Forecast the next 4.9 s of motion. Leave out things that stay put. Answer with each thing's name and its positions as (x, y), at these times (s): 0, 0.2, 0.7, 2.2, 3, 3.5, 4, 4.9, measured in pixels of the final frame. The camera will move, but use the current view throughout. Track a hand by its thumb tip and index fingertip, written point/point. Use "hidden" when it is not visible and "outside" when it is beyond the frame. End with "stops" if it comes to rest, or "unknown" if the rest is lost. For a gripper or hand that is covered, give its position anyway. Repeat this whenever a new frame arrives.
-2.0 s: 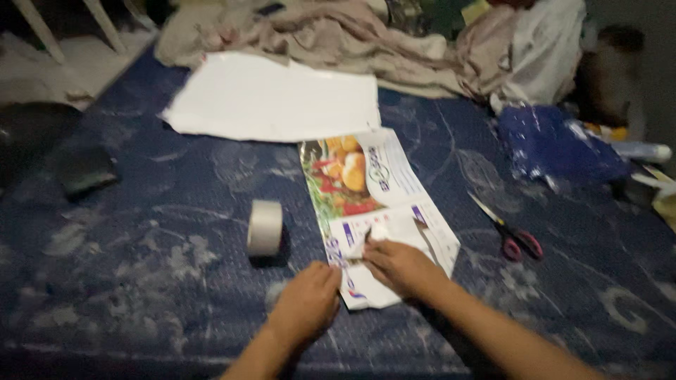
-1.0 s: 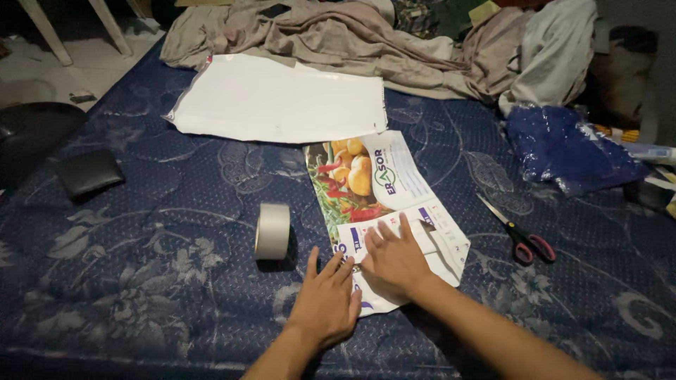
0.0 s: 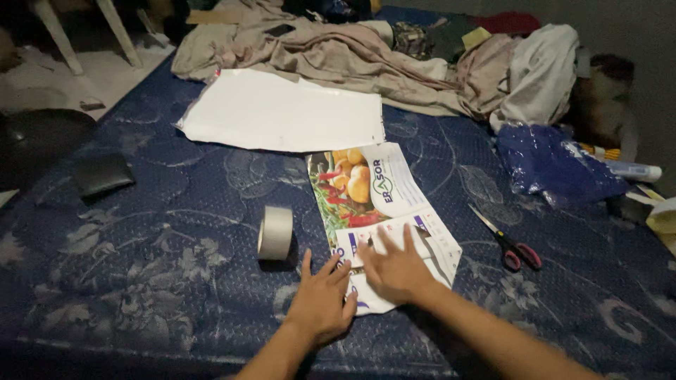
left hand: (355, 296)/(348, 273) (354, 296)/(349, 273) (335, 289)/(348, 279) (349, 283)/(350, 276) (345, 287)/(349, 275) (345, 281)/(351, 270) (356, 291)/(354, 268) (355, 292)/(356, 277)
right hand: (368, 274)/(360, 250) (364, 274)/(361, 252) (352, 324)/(357, 298) (369, 290)/(370, 272) (360, 288)/(363, 281) (368, 281)/(374, 265) (379, 267)/(384, 263) (367, 315)/(362, 284)

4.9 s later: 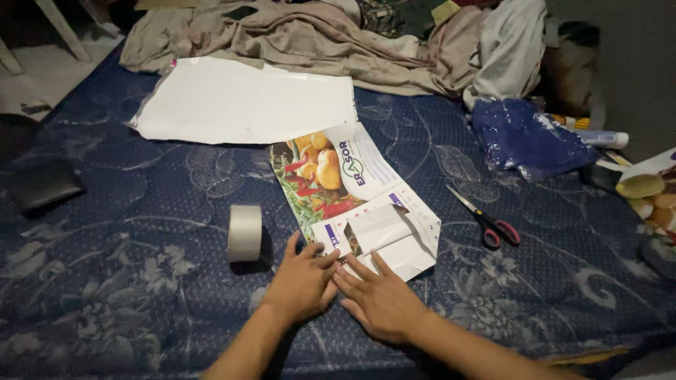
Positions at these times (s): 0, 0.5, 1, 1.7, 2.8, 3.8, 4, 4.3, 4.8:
folded printed calendar paper bag: (352, 199) (354, 200) (354, 202) (352, 207) (369, 210) (369, 207) (369, 204) stops
left hand: (332, 285)/(333, 268) (329, 289)/(333, 262) (327, 289)/(333, 262) (346, 276)/(334, 271) (360, 254)/(356, 231) (360, 257)/(368, 246) (365, 260)/(377, 245) (361, 264)/(377, 246) (362, 260)/(372, 247)
right hand: (345, 308)/(339, 276) (351, 306)/(343, 274) (359, 307)/(350, 276) (429, 231)/(416, 210) (415, 246)/(410, 236) (421, 245)/(418, 237) stops

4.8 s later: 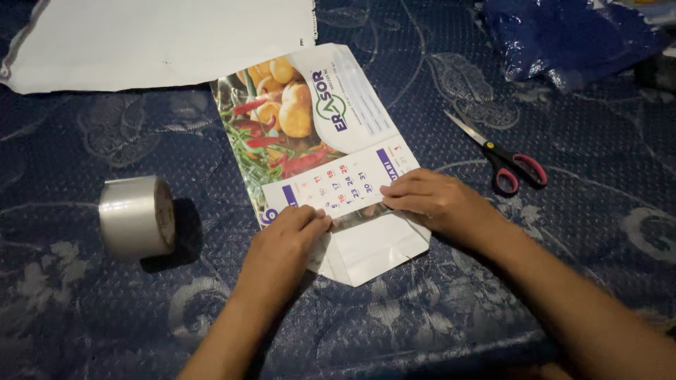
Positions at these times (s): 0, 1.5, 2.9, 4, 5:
folded printed calendar paper bag: (320, 156) (316, 168) (311, 165) (310, 167) (314, 162)
left hand: (314, 241)/(326, 221) (346, 263)/(336, 219) (351, 264)/(347, 218) (346, 273)/(334, 224) (336, 262)/(328, 258)
right hand: (401, 213)/(388, 200) (380, 232)/(385, 208) (370, 219)/(386, 193) (423, 210)/(411, 186) (409, 223)/(405, 213)

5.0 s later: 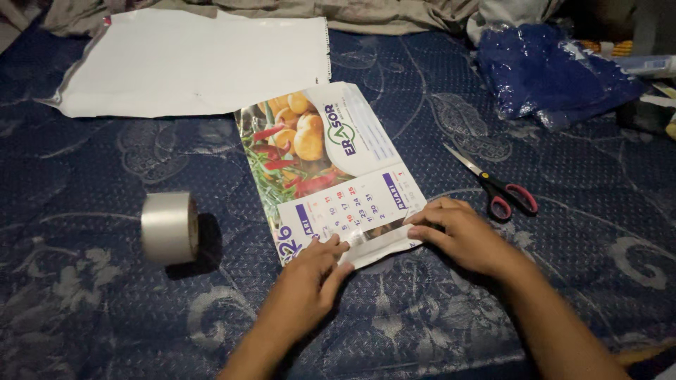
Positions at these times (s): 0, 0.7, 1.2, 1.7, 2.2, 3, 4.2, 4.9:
folded printed calendar paper bag: (331, 176) (329, 173) (327, 170) (328, 176) (329, 174) (325, 171) (313, 178) (297, 185)
left hand: (350, 266)/(341, 262) (354, 276)/(350, 247) (341, 281)/(362, 245) (366, 294)/(357, 249) (365, 295)/(358, 247) (352, 274)/(339, 230) (178, 176)/(178, 167) (172, 201)/(166, 195)
right hand: (414, 234)/(410, 225) (409, 240)/(409, 231) (400, 261)/(388, 242) (375, 293)/(382, 255) (393, 279)/(396, 244) (381, 242)/(395, 203) (372, 239)/(381, 198) (328, 254)/(327, 207)

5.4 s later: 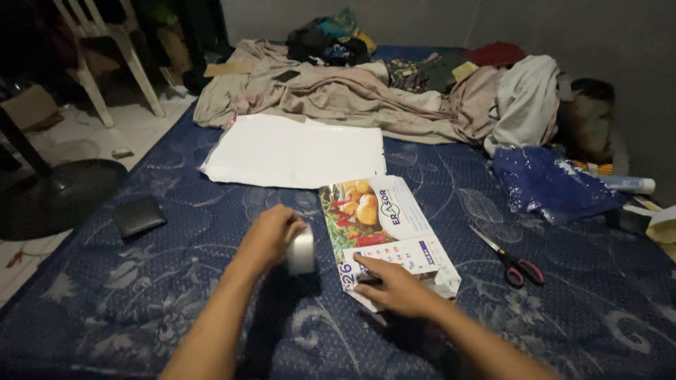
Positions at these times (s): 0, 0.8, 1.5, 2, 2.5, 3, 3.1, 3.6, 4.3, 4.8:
folded printed calendar paper bag: (382, 236) (396, 240) stops
roll of clear tape: (300, 250) (356, 241) (301, 247) (304, 261) stops
scissors with black and pink handles: (503, 254) (503, 254) (503, 254) (508, 256) (502, 254) (533, 203) (498, 178) (371, 217) (329, 224) (335, 222)
left hand: (305, 224)/(300, 221) (374, 183)/(367, 181) (307, 199)/(306, 195) (314, 207)/(310, 202) (313, 208)/(308, 203) (311, 210)/(307, 205) (313, 208)/(308, 203) (306, 208)/(302, 204) (306, 209)/(303, 206) (310, 186)/(307, 182)
right hand: (356, 290)/(356, 253) (351, 260)/(360, 230) (307, 255)/(303, 243) (523, 284)/(517, 269) (509, 272)/(523, 263) (540, 223)/(544, 200) (513, 202)/(509, 174) (399, 232)/(375, 206) (358, 231)/(333, 212) (363, 228)/(341, 216)

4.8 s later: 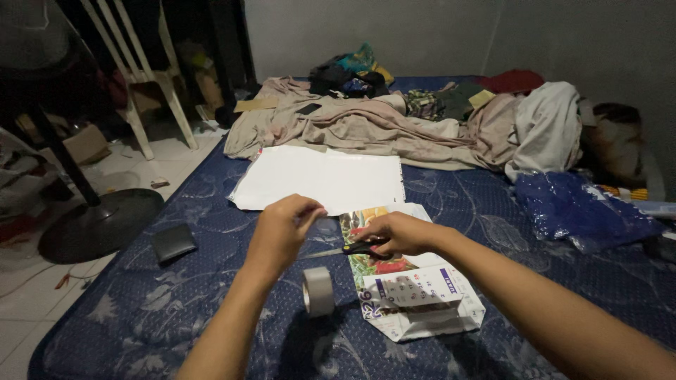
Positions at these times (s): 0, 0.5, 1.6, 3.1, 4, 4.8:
scissors with black and pink handles: (349, 248) (360, 235) (510, 274) stops
left hand: (323, 214)/(321, 210) (316, 199)/(310, 195) (446, 299)/(442, 293) (428, 322)/(436, 308) (431, 339)/(421, 305) (447, 357)/(423, 305)
right hand: (376, 254)/(355, 242) (385, 247)/(363, 226) (454, 317)/(450, 307) (446, 317)/(451, 302) (441, 339)/(429, 309) (437, 343)/(430, 313)

